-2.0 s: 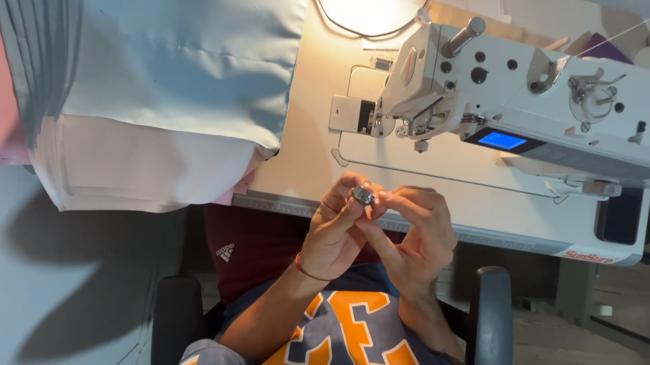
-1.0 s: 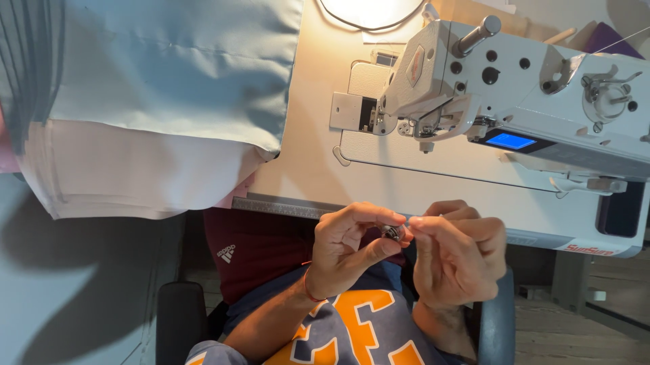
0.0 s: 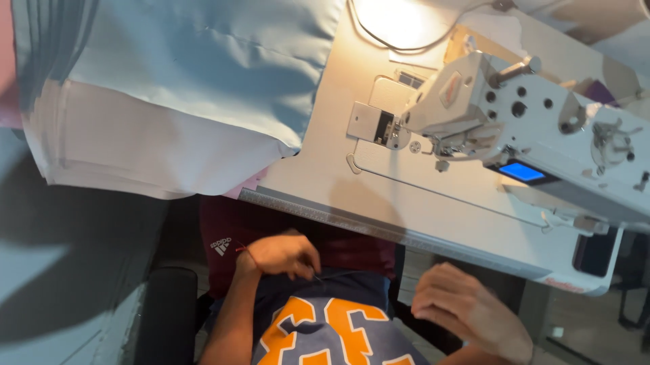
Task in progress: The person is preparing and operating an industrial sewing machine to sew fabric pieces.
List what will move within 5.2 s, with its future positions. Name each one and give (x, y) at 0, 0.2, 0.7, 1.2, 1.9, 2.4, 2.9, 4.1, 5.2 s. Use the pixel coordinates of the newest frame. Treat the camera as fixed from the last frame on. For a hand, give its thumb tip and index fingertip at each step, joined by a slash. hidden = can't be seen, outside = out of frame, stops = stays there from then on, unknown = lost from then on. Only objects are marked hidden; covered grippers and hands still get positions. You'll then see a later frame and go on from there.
left hand: (312, 273)/(319, 269) (311, 224)/(315, 222) (325, 216)/(329, 215) (317, 227)/(320, 226) (315, 229)/(318, 227) (315, 225)/(318, 224) (314, 221)/(316, 220) (309, 216)/(310, 215) (307, 218)/(308, 215)
right hand: (418, 313)/(424, 304) (415, 304)/(419, 297) (430, 284)/(435, 281) (428, 271)/(432, 269) (431, 269)/(432, 266) (431, 266)/(432, 263) (427, 262)/(428, 259) (409, 239)/(410, 238) (411, 238)/(410, 238)

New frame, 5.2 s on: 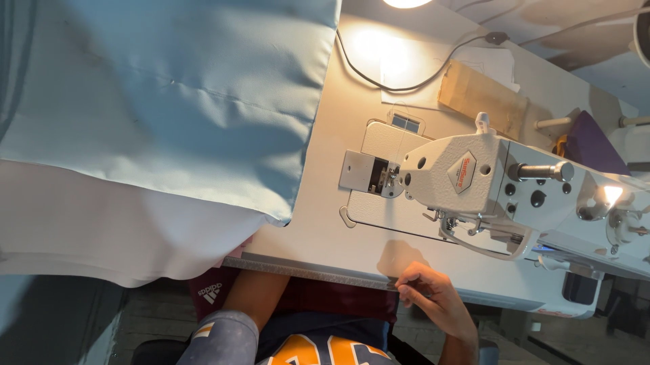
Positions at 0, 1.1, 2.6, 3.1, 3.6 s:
metal slide plate: (356, 170) (356, 170) (378, 186) (387, 197) (387, 197)
left hand: (289, 253)/(289, 249) (360, 289)/(355, 261) (381, 192)/(385, 154) stops
right hand: (400, 289)/(398, 288) (414, 254)/(418, 245) (518, 336)/(510, 301) unknown

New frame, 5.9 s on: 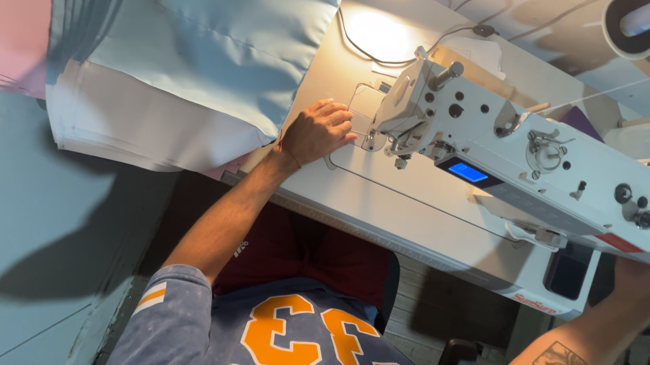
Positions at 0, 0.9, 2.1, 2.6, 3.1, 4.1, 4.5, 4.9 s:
left hand: (353, 138)/(344, 128) (355, 148)/(352, 144) (371, 133)/(359, 125) (362, 158)/(366, 149) (365, 143)/(356, 145) (347, 178)/(347, 169) (337, 141)/(351, 124) (354, 145)/(365, 117)
right hand: outside/(639, 209) outside/(631, 189) outside/(638, 208) unknown

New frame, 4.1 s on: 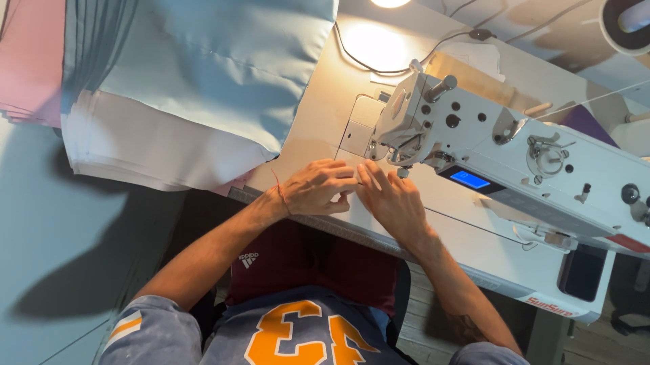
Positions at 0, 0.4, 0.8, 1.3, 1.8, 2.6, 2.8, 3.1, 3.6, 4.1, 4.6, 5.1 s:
left hand: (345, 195)/(346, 187) (335, 159)/(347, 143) (352, 161)/(362, 134) (392, 110)/(407, 80) (361, 132)/(374, 116) (363, 138)/(366, 135) (355, 137)/(354, 133) (340, 136)/(340, 132) (344, 123)/(342, 120) (343, 123)/(343, 122) (359, 115)/(365, 107) (370, 80)/(374, 78)
right hand: (365, 189)/(364, 166) (361, 180)/(359, 150) (372, 209)/(363, 189) (385, 201)/(380, 189) (387, 198)/(382, 175) (387, 171)/(387, 164) (386, 170)/(386, 162) (349, 169)/(351, 153) (371, 160)/(363, 147) (379, 157)/(389, 162) (432, 173)/(444, 172) (401, 201)/(414, 185)

